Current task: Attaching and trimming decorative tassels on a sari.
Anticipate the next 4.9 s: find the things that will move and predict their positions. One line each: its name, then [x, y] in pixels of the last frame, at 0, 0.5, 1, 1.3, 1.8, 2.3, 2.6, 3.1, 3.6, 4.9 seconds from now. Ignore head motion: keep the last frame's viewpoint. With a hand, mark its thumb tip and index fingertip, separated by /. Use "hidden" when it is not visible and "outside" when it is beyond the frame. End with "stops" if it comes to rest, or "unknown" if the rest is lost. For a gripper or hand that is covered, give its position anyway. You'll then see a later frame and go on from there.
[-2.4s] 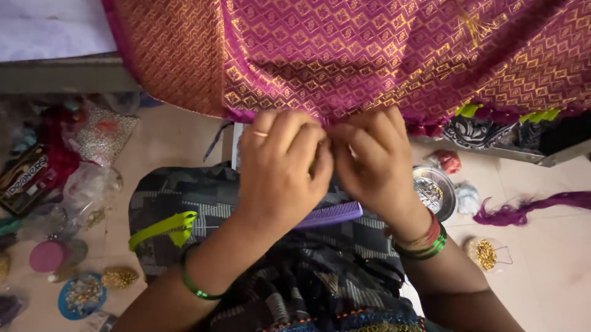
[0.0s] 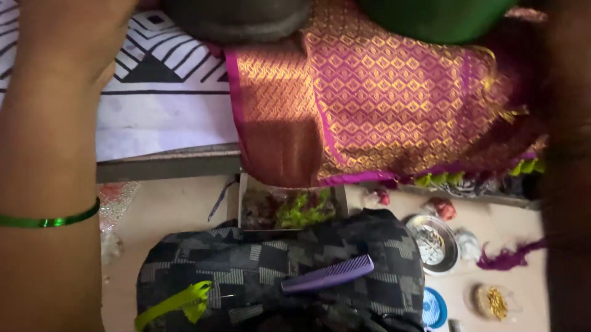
magenta and gold sari: [379, 106] [382, 109] [384, 136] [364, 147] [354, 145] [368, 157] [367, 166] [356, 162] [356, 156] [356, 156]
black-handled scissors: hidden hidden outside outside outside outside outside [394, 293] [375, 271] [420, 254]
gold thread strand: hidden hidden hidden [372, 204] [372, 204] [372, 204] [369, 205] [366, 206] [353, 187] [357, 194]

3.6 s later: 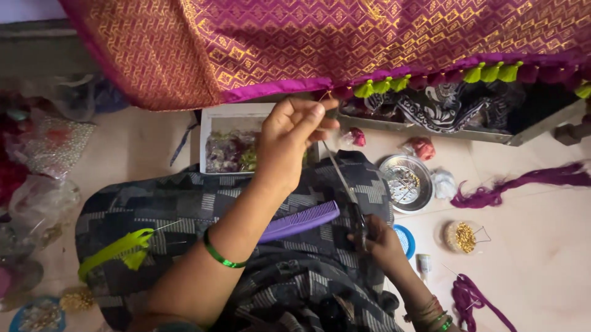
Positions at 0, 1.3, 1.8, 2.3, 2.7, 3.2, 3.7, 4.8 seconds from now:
magenta and gold sari: [314, 41] [314, 41] [329, 18] [343, 18] stops
black-handled scissors: [353, 201] [399, 171] [440, 159] [409, 120] [404, 119] [369, 237] [335, 235] [335, 235]
short magenta thread offcut: hidden hidden hidden [324, 106] [326, 108] [290, 145] [299, 142] hidden
left hand: [318, 111]/[321, 108] [312, 107]/[312, 109] [333, 87]/[337, 83] [327, 107]/[335, 108] [329, 106]/[335, 108] [288, 145]/[293, 145] [298, 145]/[305, 141] [307, 120]/[307, 106]
right hand: [361, 242]/[359, 224] [413, 227]/[419, 216] [450, 211]/[461, 192] [431, 170]/[447, 132] [421, 166]/[439, 136] [397, 257]/[374, 239] [302, 162]/[296, 155] [412, 161]/[413, 158]

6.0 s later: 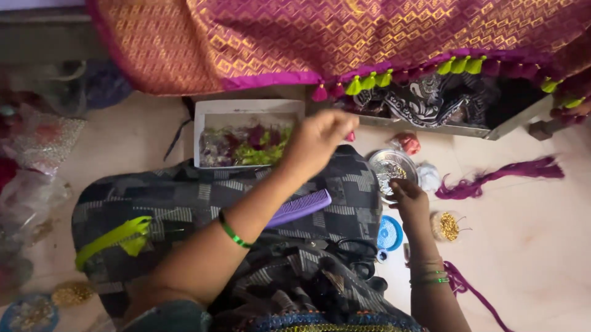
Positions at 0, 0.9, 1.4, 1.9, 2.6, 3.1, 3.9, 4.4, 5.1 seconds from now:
magenta thread bundle with needle: [471, 290] [471, 290] [471, 290] [471, 290] [494, 276] [476, 203] [419, 159] [297, 185] [210, 203]
left hand: [349, 126]/[351, 127] [178, 179]/[176, 175] [204, 183]/[202, 179] [242, 184]/[241, 183] [288, 184]/[287, 179] [325, 187]/[326, 183] [314, 200]/[308, 212] [309, 183]/[312, 171] [153, 160]/[159, 159]

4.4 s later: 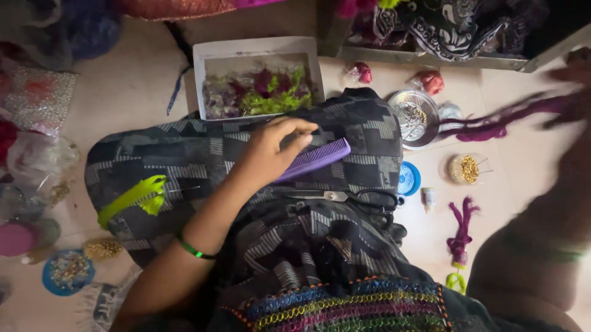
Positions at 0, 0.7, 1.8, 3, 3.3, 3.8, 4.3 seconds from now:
purple comb: [314, 160] [314, 160] [450, 126] [393, 116] [367, 126] [430, 114] [428, 114]
magenta thread bundle with needle: [349, 133] [211, 160] [379, 144] [349, 154] stops
left hand: [311, 142]/[314, 127] [120, 127]/[127, 125] [313, 144]/[315, 145] [296, 171]/[293, 177] [289, 172]/[288, 177] [289, 173]/[286, 178] [282, 169]/[279, 175]

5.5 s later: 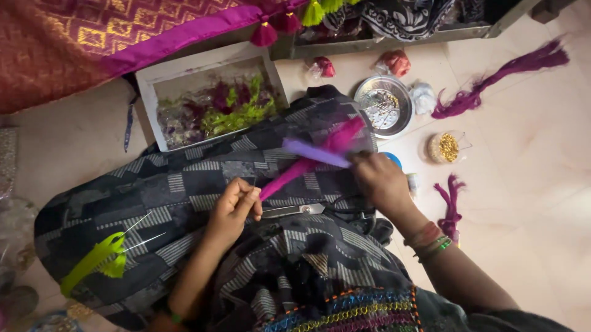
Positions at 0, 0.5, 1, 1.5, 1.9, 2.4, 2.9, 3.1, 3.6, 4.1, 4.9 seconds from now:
magenta and gold sari: [111, 37] [111, 37] [111, 37] [111, 37] [111, 37] [218, 12] [207, 21] [218, 18] [225, 3] outside [209, 11]
purple comb: [319, 154] [330, 150] [325, 207] [269, 252] stops
magenta thread bundle with needle: [312, 159] [308, 161] [211, 183] [309, 162] [448, 117] [305, 121] [303, 137] [299, 144] [291, 142] [281, 141] [357, 7]
left hand: [255, 192]/[254, 198] [244, 188]/[244, 194] [178, 160]/[175, 160] [311, 184]/[304, 155] [269, 160]/[262, 158] [267, 121]/[266, 97] [271, 133]/[270, 109] [276, 137]/[276, 115] [284, 109]/[295, 105] [276, 108]/[289, 100] [257, 82]/[280, 83]
right hand: [364, 170]/[364, 158] [374, 169]/[371, 155] [369, 190]/[359, 167] [354, 145]/[346, 143] [569, 57]/[565, 48] [305, 103]/[300, 108] [305, 115]/[294, 122] [297, 122]/[294, 123] [359, 101]/[367, 97] [306, 121]/[313, 127] outside

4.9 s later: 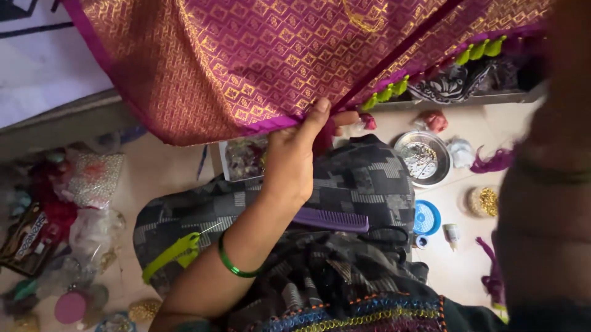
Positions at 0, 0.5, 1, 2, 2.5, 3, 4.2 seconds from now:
magenta and gold sari: [291, 57] [287, 56] [291, 44] [300, 41] [297, 33] [302, 21] [291, 25]
magenta thread bundle with needle: [397, 53] [400, 56] [379, 171] [321, 137] [316, 126] [329, 149] [319, 138]
left hand: [321, 102]/[336, 105] [314, 99]/[327, 101] [315, 124]/[323, 114] [315, 118]/[324, 114] [319, 128]/[309, 126] [317, 131]/[324, 133] [303, 125]/[313, 125]

